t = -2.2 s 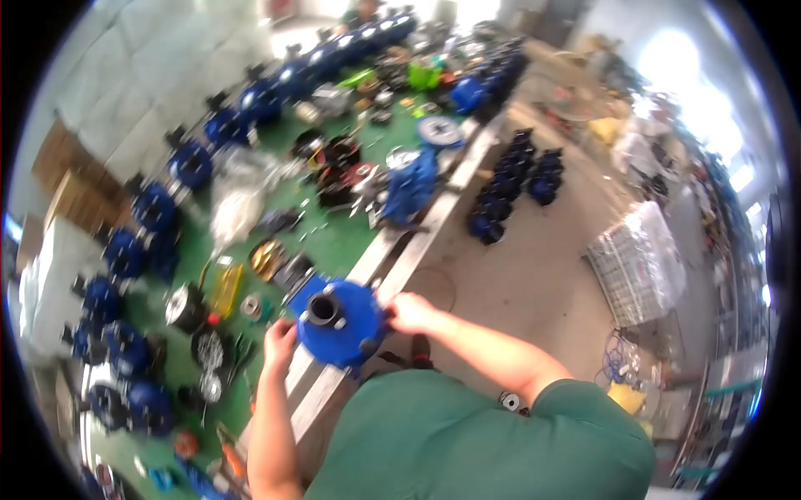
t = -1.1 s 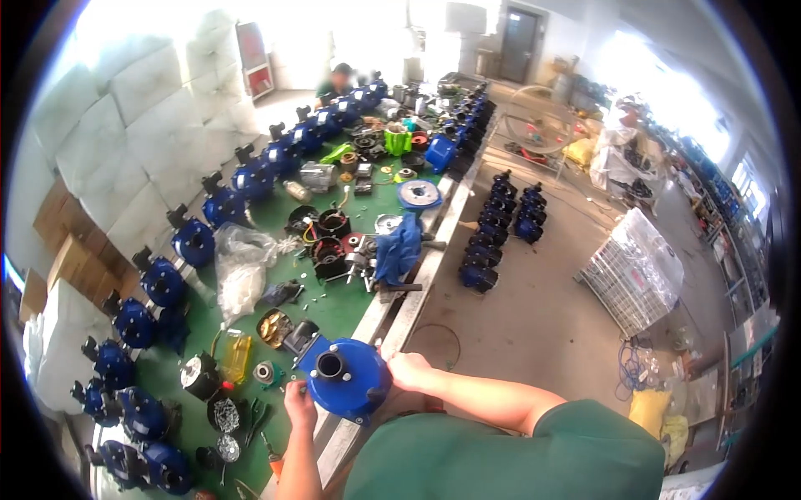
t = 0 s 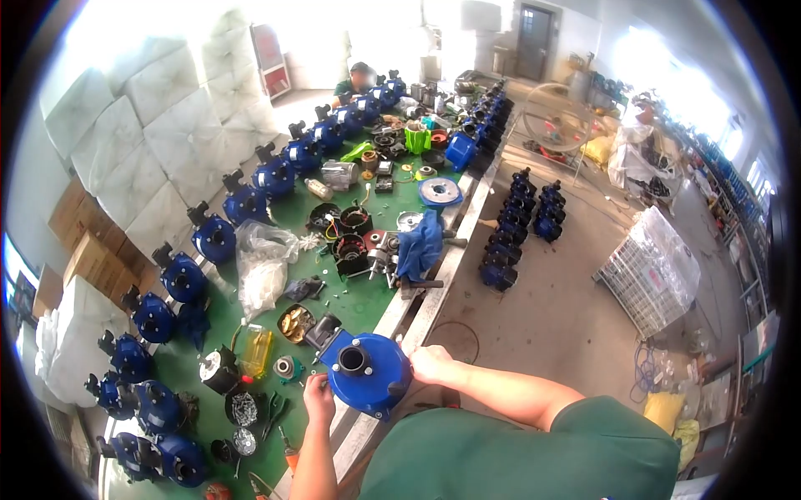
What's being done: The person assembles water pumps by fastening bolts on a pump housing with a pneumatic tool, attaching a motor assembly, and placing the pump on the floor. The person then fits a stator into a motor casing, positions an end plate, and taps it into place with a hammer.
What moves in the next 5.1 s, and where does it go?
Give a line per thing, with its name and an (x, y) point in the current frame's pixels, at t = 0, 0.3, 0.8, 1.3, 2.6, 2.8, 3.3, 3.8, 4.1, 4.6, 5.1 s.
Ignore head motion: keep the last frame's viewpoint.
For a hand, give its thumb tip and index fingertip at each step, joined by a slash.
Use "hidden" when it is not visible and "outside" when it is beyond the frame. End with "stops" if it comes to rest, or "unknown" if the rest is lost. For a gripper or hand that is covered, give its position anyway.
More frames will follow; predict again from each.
small steel bolt: hidden hidden hidden hidden hidden hidden (385, 447) (369, 424) (368, 422) hidden hidden
left hand: (329, 383)/(328, 378) (327, 381)/(324, 377) (329, 383)/(326, 379) (328, 381)/(326, 379) (329, 437)/(320, 427) (351, 456)/(346, 451) (396, 458)/(387, 452) (366, 429)/(365, 426) (368, 423)/(365, 420) (380, 418)/(376, 418) (376, 415)/(372, 414)
right hand: (413, 366)/(418, 363) (413, 367)/(417, 365) (412, 365)/(416, 364) (412, 365)/(413, 355) (416, 366)/(418, 363) (418, 365)/(417, 361) (413, 368)/(412, 365) (440, 324)/(439, 328) (426, 310)/(421, 315) (370, 328)/(365, 330) (360, 334)/(360, 333)

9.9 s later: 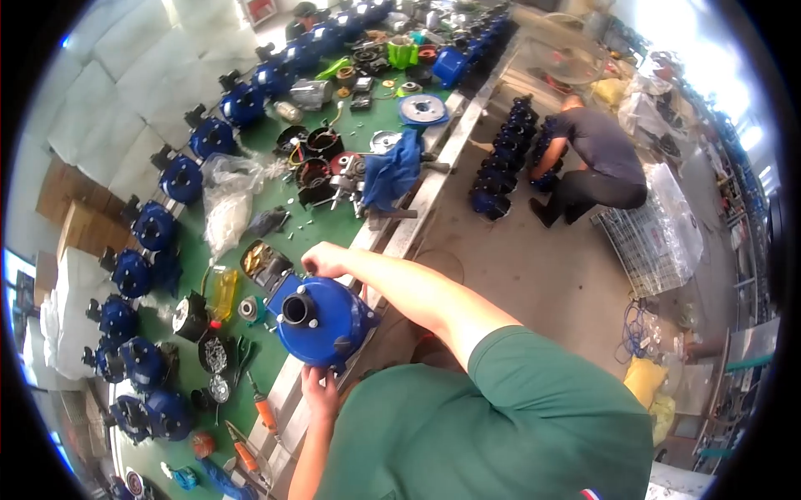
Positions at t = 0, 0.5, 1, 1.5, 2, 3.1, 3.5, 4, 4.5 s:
orange pneumatic wrench with air hose: (247, 456) (247, 456) (247, 456) (247, 456) (247, 456) (264, 300) (299, 220) (295, 261) (291, 260)
left hand: (328, 372)/(326, 367) (281, 322)/(273, 322) (281, 327)/(276, 329) (274, 382)/(267, 376) (258, 470)/(249, 473) (273, 357)/(239, 371) (307, 345)/(292, 357) (307, 347)/(309, 353) (306, 348)/(311, 352)
right hand: (312, 281)/(308, 273) (357, 297)/(355, 292) (365, 320)/(365, 313) (372, 311)/(373, 306) (373, 311)/(378, 305) (215, 369)/(201, 352) (282, 254)/(265, 244) (297, 278)/(281, 275) (295, 279)/(280, 276)

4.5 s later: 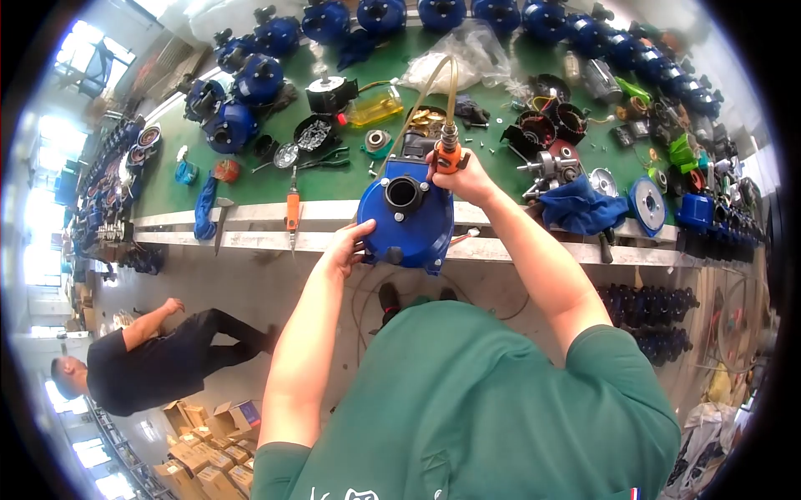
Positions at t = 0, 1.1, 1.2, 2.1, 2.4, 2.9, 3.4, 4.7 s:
orange pneumatic wrench with air hose: (448, 156) (403, 177) (387, 202) (383, 221) (373, 244) (375, 221) (370, 232) (359, 248)
left hand: (373, 222)/(372, 225) (370, 220)/(372, 222) (366, 213)/(373, 220) (362, 256)/(359, 248) (363, 259)/(358, 245) (363, 253)/(358, 241) (361, 253)/(357, 236) (368, 254)/(372, 249)
right hand: (434, 177)/(427, 160) (345, 229)/(328, 196) (342, 246)/(327, 222) (337, 251)/(334, 232) (334, 268)/(333, 255) (343, 250)/(339, 229) (341, 262)/(332, 247) (346, 267)/(336, 256)

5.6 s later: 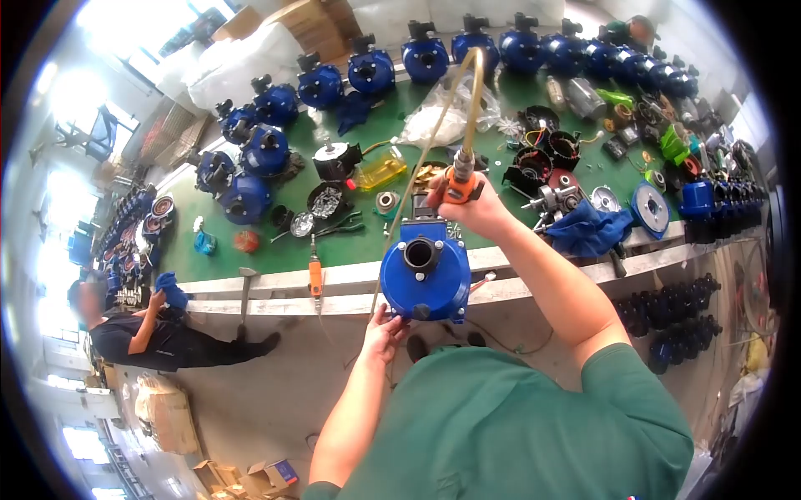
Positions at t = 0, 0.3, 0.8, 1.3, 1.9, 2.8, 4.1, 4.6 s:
orange pneumatic wrench with air hose: (459, 185) (472, 205) (454, 220) (456, 216) (463, 184) (376, 226) (379, 223) (381, 221)
left hand: (399, 319)/(387, 304) (398, 318)/(393, 304) (398, 318)/(392, 305) (398, 318)/(393, 304) (395, 309)/(396, 296) (393, 248)/(394, 236) (396, 258)/(398, 245) (394, 281)/(393, 270)
right hand: (441, 210)/(434, 190) (457, 223)/(454, 207) (448, 243)/(442, 232) (443, 233)/(439, 219) (438, 201)/(445, 175) (366, 238)/(369, 230) stops

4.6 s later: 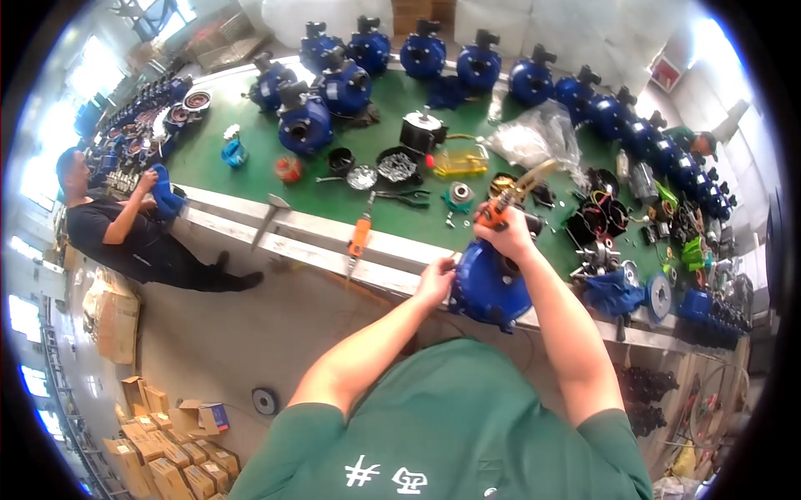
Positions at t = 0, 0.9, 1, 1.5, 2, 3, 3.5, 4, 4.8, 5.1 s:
orange pneumatic wrench with air hose: (494, 215) (551, 315) (550, 313) (538, 321) (533, 318) (539, 318) (471, 283) (461, 295) (593, 226) (578, 240)
left hand: (451, 273)/(452, 261) (477, 328)/(488, 299) (476, 328)/(487, 299) (475, 323)/(485, 300) (496, 324)/(504, 306) (455, 317)/(451, 301) (459, 315)/(452, 299) (451, 305)/(450, 294) (481, 280)/(463, 261) (483, 279)/(463, 266)
right hand: (477, 227)/(481, 217) (529, 320)/(533, 307) (527, 319)/(531, 307) (519, 333)/(519, 326) (517, 330)/(517, 322) (519, 333)/(518, 322) (456, 306)/(448, 286) (460, 313)/(451, 299) (572, 251)/(576, 223) (560, 245)/(565, 232)

